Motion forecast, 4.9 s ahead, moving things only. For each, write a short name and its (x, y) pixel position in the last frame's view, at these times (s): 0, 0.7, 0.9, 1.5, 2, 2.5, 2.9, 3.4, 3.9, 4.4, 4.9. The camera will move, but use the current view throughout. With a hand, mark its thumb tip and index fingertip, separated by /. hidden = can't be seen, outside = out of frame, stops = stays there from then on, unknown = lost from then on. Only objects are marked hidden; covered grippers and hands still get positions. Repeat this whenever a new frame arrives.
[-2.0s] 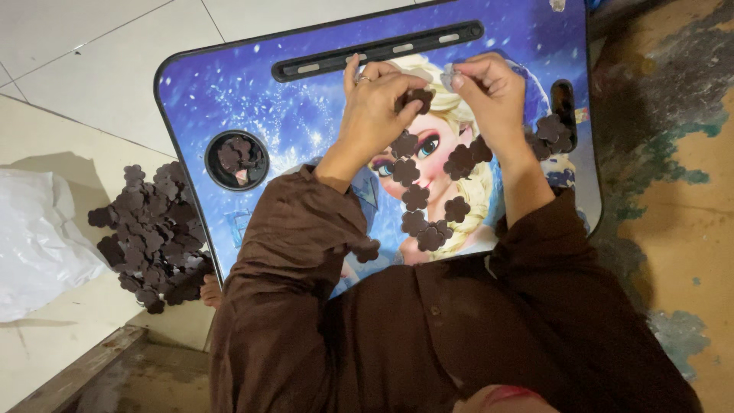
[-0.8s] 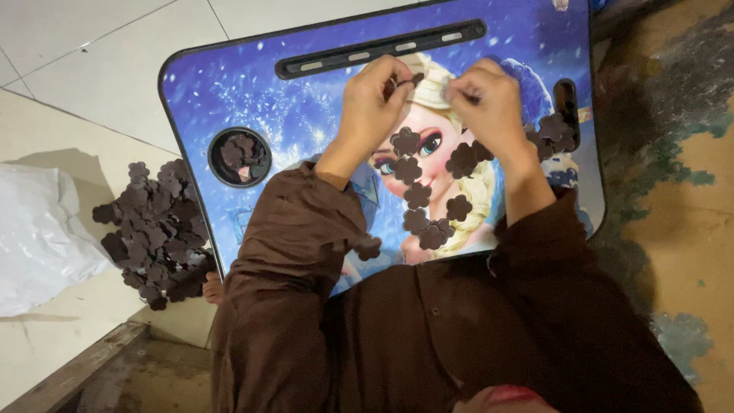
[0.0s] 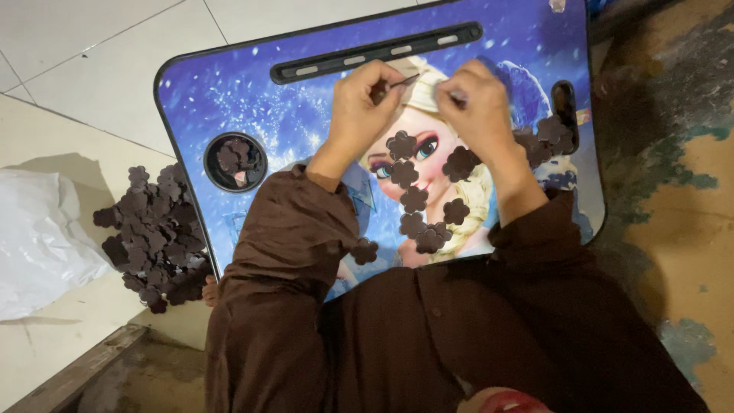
small gray tape wad: (442, 94) (475, 66) (475, 67) (453, 77) (413, 103) (413, 98) (425, 82) (401, 99) (428, 108) (463, 127) (486, 117)
dark brown flower cutout: (405, 80) (430, 103) (416, 113) (414, 110) (404, 102) (404, 101) (401, 103) (397, 107) (401, 109) (296, 53) (88, 259)
left hand: (401, 90)/(398, 82) (421, 113)/(420, 108) (393, 97)/(410, 88) (410, 103)/(403, 82) (403, 98)/(399, 76) (399, 96)/(395, 76) (397, 99)/(389, 84) (392, 99)/(386, 96) (397, 105)/(394, 97) (273, 51)/(265, 49) (104, 227)/(84, 225)
right hand: (440, 90)/(444, 88) (480, 67)/(486, 65) (479, 68)/(485, 65) (454, 78)/(459, 74) (419, 105)/(421, 104) (421, 99)/(421, 100) (429, 85)/(432, 85) (410, 99)/(411, 96) (434, 107)/(436, 106) (471, 123)/(475, 121) (488, 111)/(493, 108)

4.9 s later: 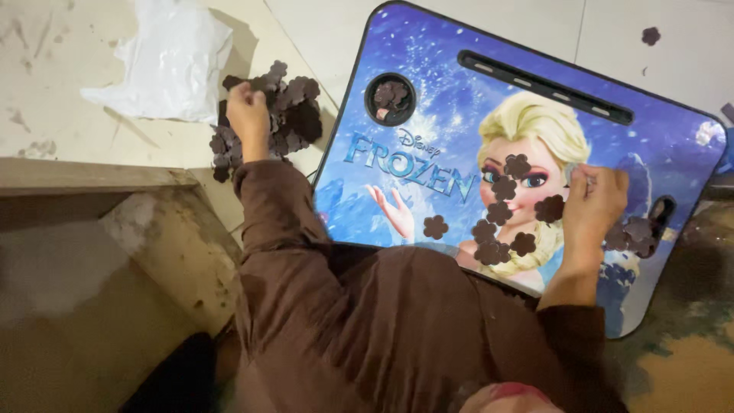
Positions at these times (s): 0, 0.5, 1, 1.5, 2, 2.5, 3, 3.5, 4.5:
small gray tape wad: (570, 174) (547, 181) (586, 132) (580, 124) (575, 134) (566, 159) (578, 123) (573, 124) (656, 149)
left hand: (259, 72)/(247, 61) (490, 122)/(510, 106) (583, 140)/(588, 123) (578, 127)/(592, 110) (578, 127)/(595, 113) (559, 152)/(577, 143) (585, 114)/(586, 112) (570, 122)/(575, 117) (566, 148)/(568, 136)
right hand: (575, 171)/(580, 170) (544, 185)/(552, 176) (590, 138)/(598, 124) (589, 122)/(592, 118) (593, 134)/(590, 126) (577, 154)/(575, 148) (577, 128)/(587, 123) (567, 129)/(575, 125) (647, 143)/(656, 139)

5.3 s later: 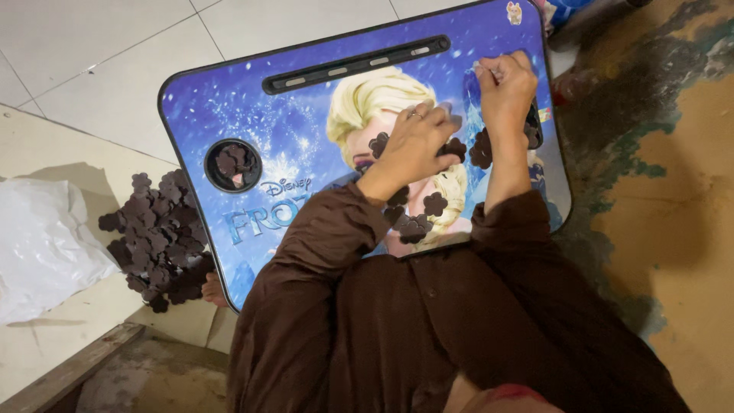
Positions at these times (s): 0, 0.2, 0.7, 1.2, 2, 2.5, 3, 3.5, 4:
small gray tape wad: (478, 68) (477, 66) (416, 93) (403, 84) (408, 68) (406, 71) (404, 83) (402, 94) (394, 100)
dark brown flower cutout: (454, 150) (455, 148) (410, 102) (399, 102) (403, 82) (407, 87) (408, 91) (405, 108) (396, 112)
left hand: (452, 163)/(456, 130) (452, 148)/(453, 133) (408, 100)/(404, 87) (400, 100)/(393, 93) (399, 90)/(400, 74) (397, 88)/(392, 87) (399, 79)/(395, 73) (397, 111)/(389, 100) (396, 111)/(386, 96)
right hand: (477, 60)/(482, 55) (477, 62)/(483, 57) (428, 91)/(430, 82) (412, 89)/(415, 87) (414, 67)/(416, 60) (410, 73)/(411, 67) (412, 71)/(414, 68) (406, 94)/(408, 89) (400, 95)/(402, 89)

